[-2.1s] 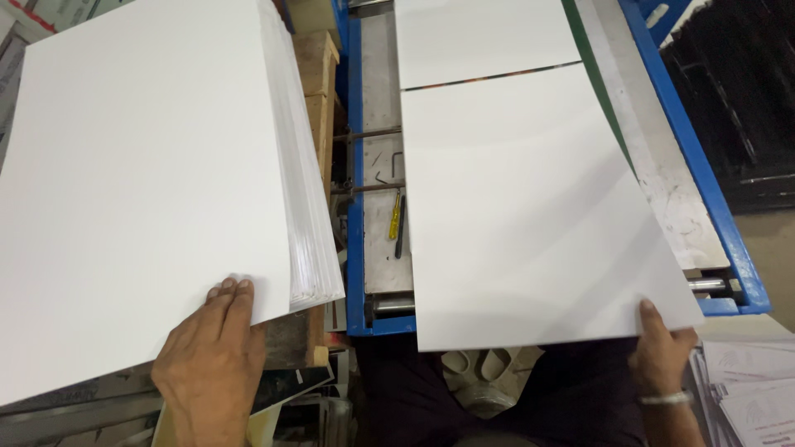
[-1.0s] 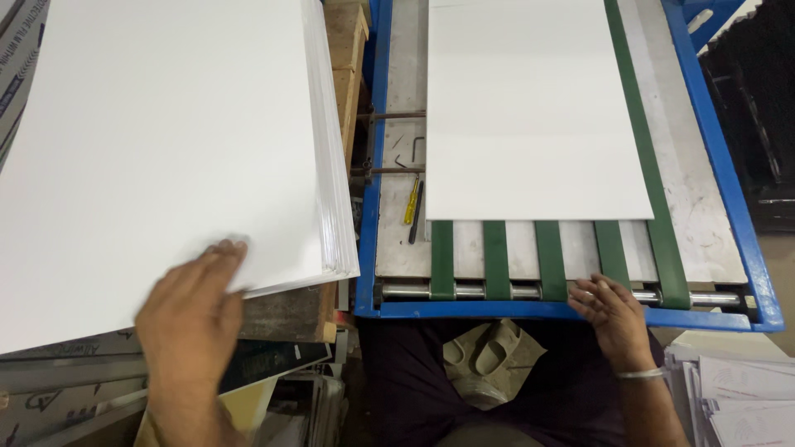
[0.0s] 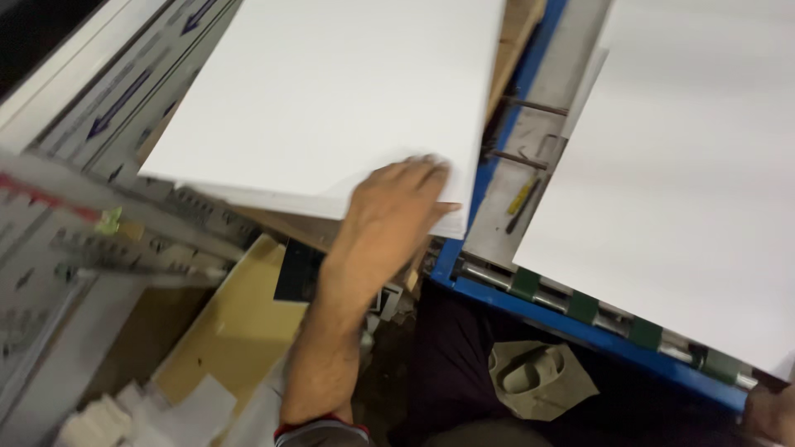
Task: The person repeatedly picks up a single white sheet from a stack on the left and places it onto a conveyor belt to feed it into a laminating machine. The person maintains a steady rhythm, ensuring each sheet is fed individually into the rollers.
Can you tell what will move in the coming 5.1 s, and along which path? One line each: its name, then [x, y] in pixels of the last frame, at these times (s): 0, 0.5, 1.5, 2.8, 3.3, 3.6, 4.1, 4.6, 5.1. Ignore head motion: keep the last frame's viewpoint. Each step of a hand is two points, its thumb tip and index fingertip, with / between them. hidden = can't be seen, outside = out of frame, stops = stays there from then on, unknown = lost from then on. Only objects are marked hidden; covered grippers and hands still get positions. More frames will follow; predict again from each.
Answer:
white paper sheet: [683, 211] [630, 251] [668, 197] [759, 16] stops
white paper sheet: [342, 81] [294, 86] [380, 60] [469, 133] [642, 189] [674, 247] [680, 221] [683, 181] outside
white paper sheet: hidden hidden hidden [348, 77] [348, 77] [348, 77] [361, 66] [358, 71] [373, 106]
left hand: [454, 209]/[445, 165] [363, 242]/[362, 211] [391, 234]/[398, 203] [569, 369]/[559, 306] [409, 249]/[388, 204] [396, 220]/[392, 193] [389, 222]/[385, 205] [384, 247]/[385, 210] [416, 246]/[426, 212]
right hand: [788, 339]/[784, 335] [736, 425]/[745, 420] [733, 322]/[731, 318] [573, 311]/[560, 287] [751, 354]/[774, 357] [783, 433]/outside [764, 379]/[753, 393] [740, 355]/[728, 351] [633, 328]/[614, 297]

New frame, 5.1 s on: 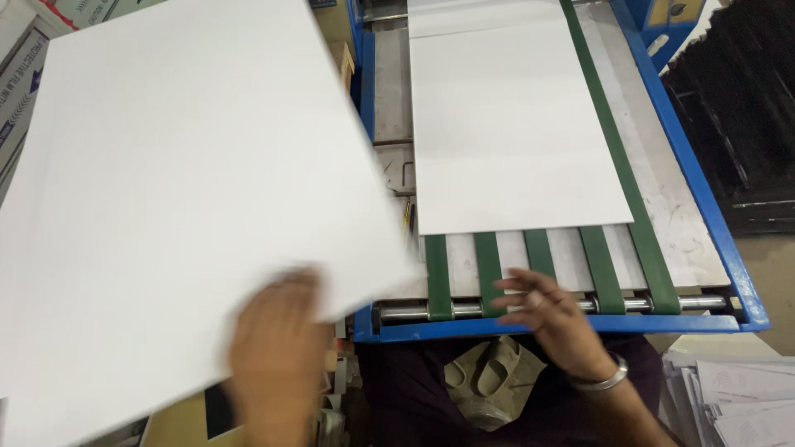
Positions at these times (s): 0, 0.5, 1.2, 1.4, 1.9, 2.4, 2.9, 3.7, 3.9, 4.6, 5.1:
white paper sheet: [199, 205] [393, 182] [538, 209] [539, 230] [535, 193] [500, 33] stops
white paper sheet: hidden [125, 195] [174, 163] [178, 171] [177, 166] [179, 168] [183, 162] [459, 170] [527, 169] [554, 221] [528, 181]
white paper sheet: hidden hidden hidden hidden hidden hidden hidden [169, 171] [169, 171] [186, 165] [179, 167]
left hand: [309, 313]/[305, 277] [380, 377]/[347, 320] [266, 306]/[262, 279] [246, 299]/[251, 278] [256, 310]/[257, 283] [263, 337]/[250, 289] [204, 301]/[209, 267] [332, 324]/[300, 283] [292, 299]/[274, 262] [262, 300]/[265, 272] [275, 305]/[269, 277]
right hand: [531, 294]/[509, 272] [570, 250]/[573, 240] [663, 328]/[672, 322] [663, 367]/[668, 362] [637, 294]/[647, 298] [617, 284]/[612, 282] [575, 291]/[564, 278] [613, 255]/[625, 243] [647, 264]/[662, 256] [663, 352]/[662, 357] [634, 274]/[638, 271]

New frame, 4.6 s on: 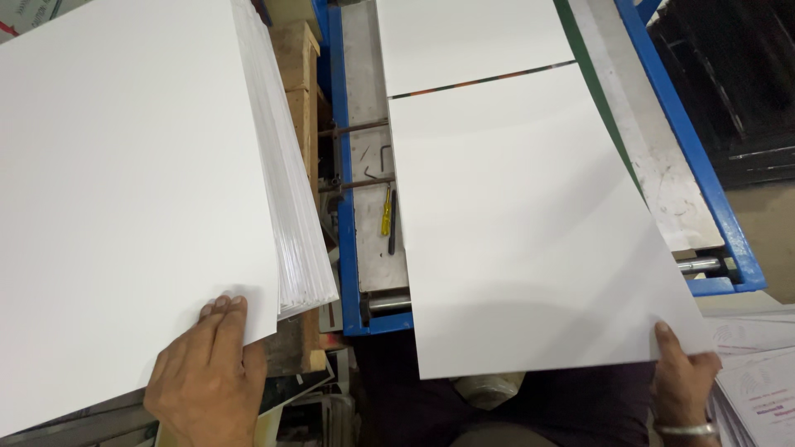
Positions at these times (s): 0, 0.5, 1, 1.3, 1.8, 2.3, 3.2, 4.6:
white paper sheet: [528, 223] [500, 179] [447, 139] [447, 139] [447, 139] [447, 139] [447, 139] hidden
white paper sheet: [130, 199] [122, 203] [104, 208] [176, 257] [404, 198] [548, 181] [535, 186] [503, 36]
white paper sheet: hidden hidden hidden outside outside outside [76, 232] [376, 185]
left hand: [236, 330]/[235, 300] [251, 333]/[239, 305] [185, 330]/[173, 295] [380, 335]/[366, 300] [368, 398]/[319, 356] [251, 306]/[234, 285] [253, 307]/[238, 286] [509, 357]/[482, 315]
right hand: [661, 328]/[661, 332] [628, 249]/[632, 245] [606, 274]/[602, 265] [507, 317]/[477, 288] [577, 238]/[583, 223] [675, 286]/[687, 270] [666, 273]/[681, 272] [483, 328]/[459, 289]

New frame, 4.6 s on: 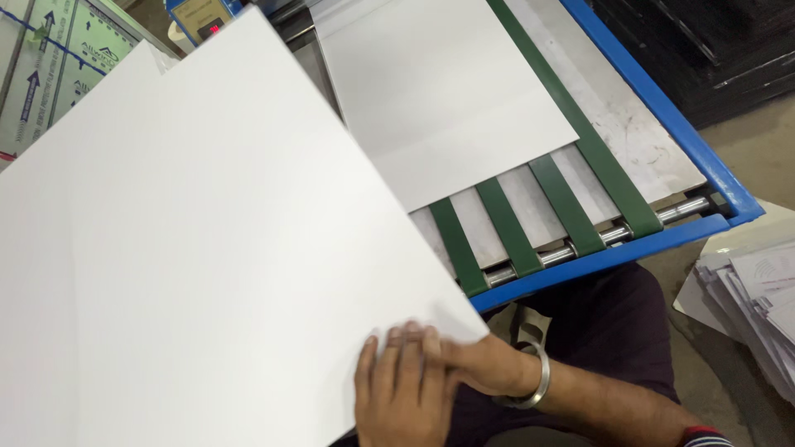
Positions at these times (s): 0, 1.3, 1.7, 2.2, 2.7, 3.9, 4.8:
white paper sheet: [224, 261] [461, 235] [443, 200] [402, 149] stops
white paper sheet: hidden [85, 291] [80, 297] [83, 303] [70, 303] [498, 207] [459, 185]
white paper sheet: hidden hidden hidden hidden [220, 345] [92, 290] [93, 300]
left hand: [462, 367]/[427, 332] [210, 403]/[192, 369] [210, 390]/[197, 361] [212, 412]/[190, 368] [166, 407]/[152, 363] [214, 381]/[205, 361] [225, 386]/[212, 367]
right hand: [432, 345]/[408, 312] [671, 310]/[672, 303] [625, 233]/[637, 228] [598, 241]/[592, 238] [514, 274]/[497, 258] [669, 267]/[672, 270] [613, 223]/[619, 218]

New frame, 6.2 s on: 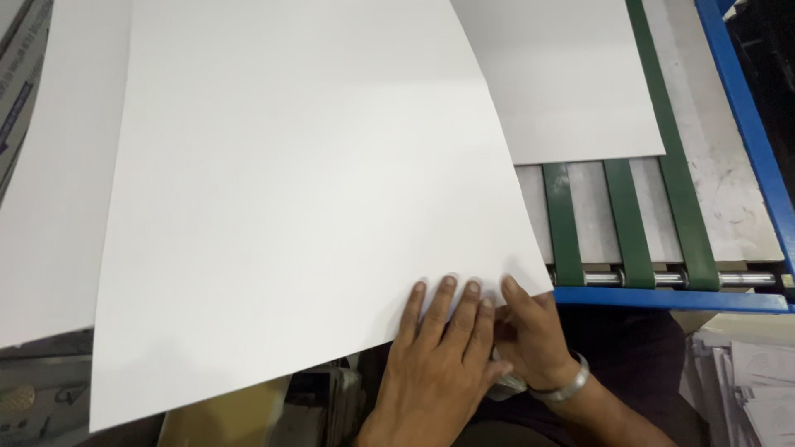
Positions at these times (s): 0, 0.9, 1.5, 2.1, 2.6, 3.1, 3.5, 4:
white paper sheet: [311, 174] [593, 206] [586, 182] [574, 102] stops
white paper sheet: [62, 174] [180, 126] [185, 131] [176, 136] [188, 155] [429, 182] [600, 166] [596, 228]
white paper sheet: hidden hidden hidden hidden hidden [114, 157] [176, 126] [186, 125]
left hand: [511, 373]/[488, 304] [273, 255]/[274, 243] [268, 266]/[273, 254] [250, 293]/[239, 250] [293, 277]/[295, 238] [429, 374]/[393, 314] [282, 260]/[275, 230] [259, 254]/[266, 249]
right hand: [508, 277]/[490, 270] [724, 352]/[728, 339] [703, 301]/[711, 295] [660, 293]/[655, 284] [552, 299]/[532, 270] [615, 255]/[622, 238] [700, 279]/[714, 267] [707, 374]/[713, 364]

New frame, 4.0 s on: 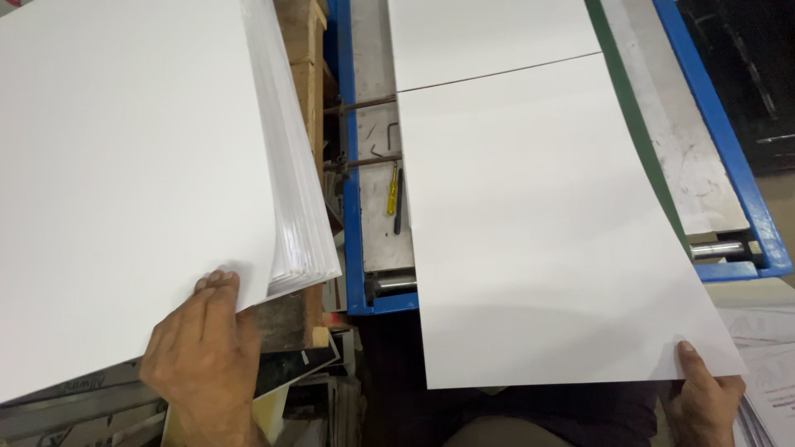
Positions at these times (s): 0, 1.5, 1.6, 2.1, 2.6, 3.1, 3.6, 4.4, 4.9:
white paper sheet: [540, 223] [513, 88] [513, 88] [513, 88] [513, 88] [513, 88] [513, 88] [513, 88] hidden
white paper sheet: [124, 174] [123, 180] [114, 175] [296, 203] [504, 152] [542, 217] [517, 173] [487, 97] [487, 97]
white paper sheet: hidden hidden [238, 257] [238, 257] [108, 186] [125, 177] [124, 175] [112, 182] [284, 185]
left hand: [222, 290]/[228, 284] [195, 330]/[189, 296] [167, 306]/[161, 288] [473, 372]/[436, 315] [241, 302]/[226, 276] [223, 303]/[223, 293] [228, 305]/[227, 291] [206, 318]/[203, 286] [462, 313]/[452, 273]
right hand: [686, 345]/[691, 334] [603, 253]/[594, 243] [583, 256]/[571, 244] [520, 260]/[513, 235] [654, 236]/[669, 223] [691, 338]/[695, 325] [653, 252]/[670, 261] [613, 266]/[607, 256] [500, 299]/[469, 252]

